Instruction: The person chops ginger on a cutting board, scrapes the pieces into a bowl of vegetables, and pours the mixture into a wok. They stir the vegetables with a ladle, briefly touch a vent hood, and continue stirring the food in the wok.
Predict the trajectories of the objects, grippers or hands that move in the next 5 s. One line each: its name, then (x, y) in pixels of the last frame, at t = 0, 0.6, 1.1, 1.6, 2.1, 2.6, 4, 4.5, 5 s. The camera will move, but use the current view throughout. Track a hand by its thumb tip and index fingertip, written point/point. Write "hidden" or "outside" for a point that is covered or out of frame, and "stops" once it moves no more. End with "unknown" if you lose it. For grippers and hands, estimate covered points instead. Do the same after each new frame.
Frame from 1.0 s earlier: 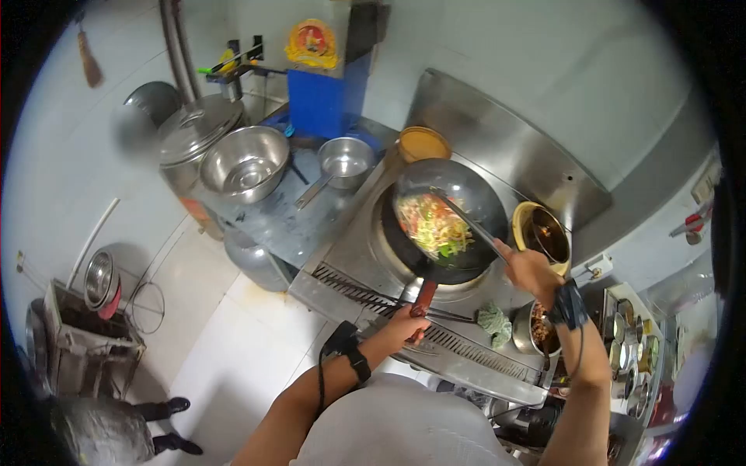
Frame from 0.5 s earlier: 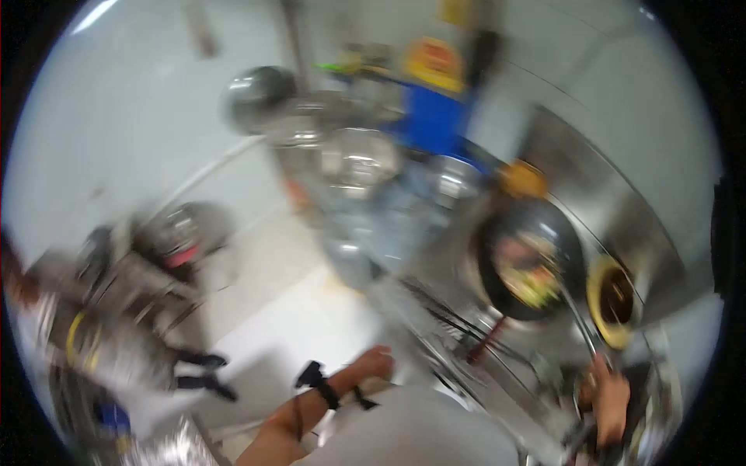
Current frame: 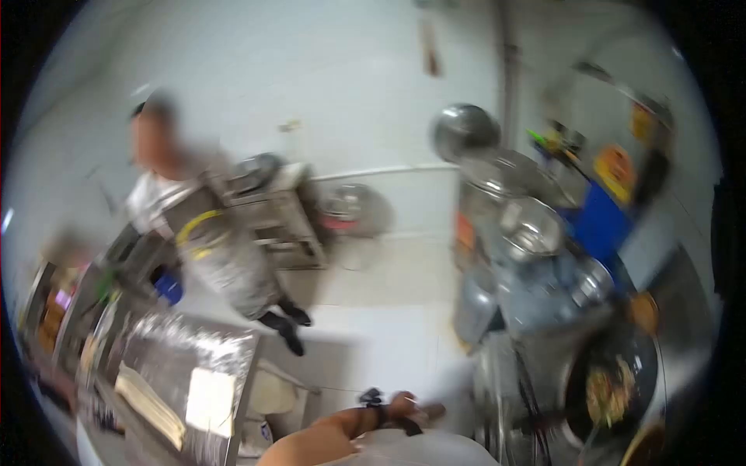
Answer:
black wok with red handle: (612, 384) (612, 384) (612, 384) (612, 385) (615, 386) (614, 384) (612, 386) (614, 420) (612, 459)
long metal ladle: (594, 433) (598, 456) (602, 455) (595, 436) (609, 398) (607, 400) (599, 460) hidden hidden
left hand: (405, 417)/(412, 413) (450, 395)/(454, 394) (454, 407)/(457, 405) (539, 422)/(543, 421) (543, 433)/(541, 429) stops
right hand: outside/(584, 457) outside outside outside (582, 463)/(601, 441) outside/(599, 454) unknown

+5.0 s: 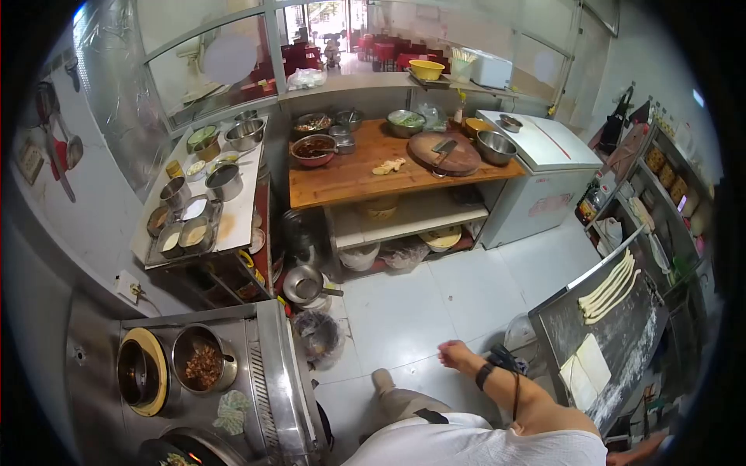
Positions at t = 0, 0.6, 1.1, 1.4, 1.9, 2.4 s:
clear plastic cover sheet: (406, 118) (406, 118) (406, 118) (406, 118) (404, 121) (405, 98)

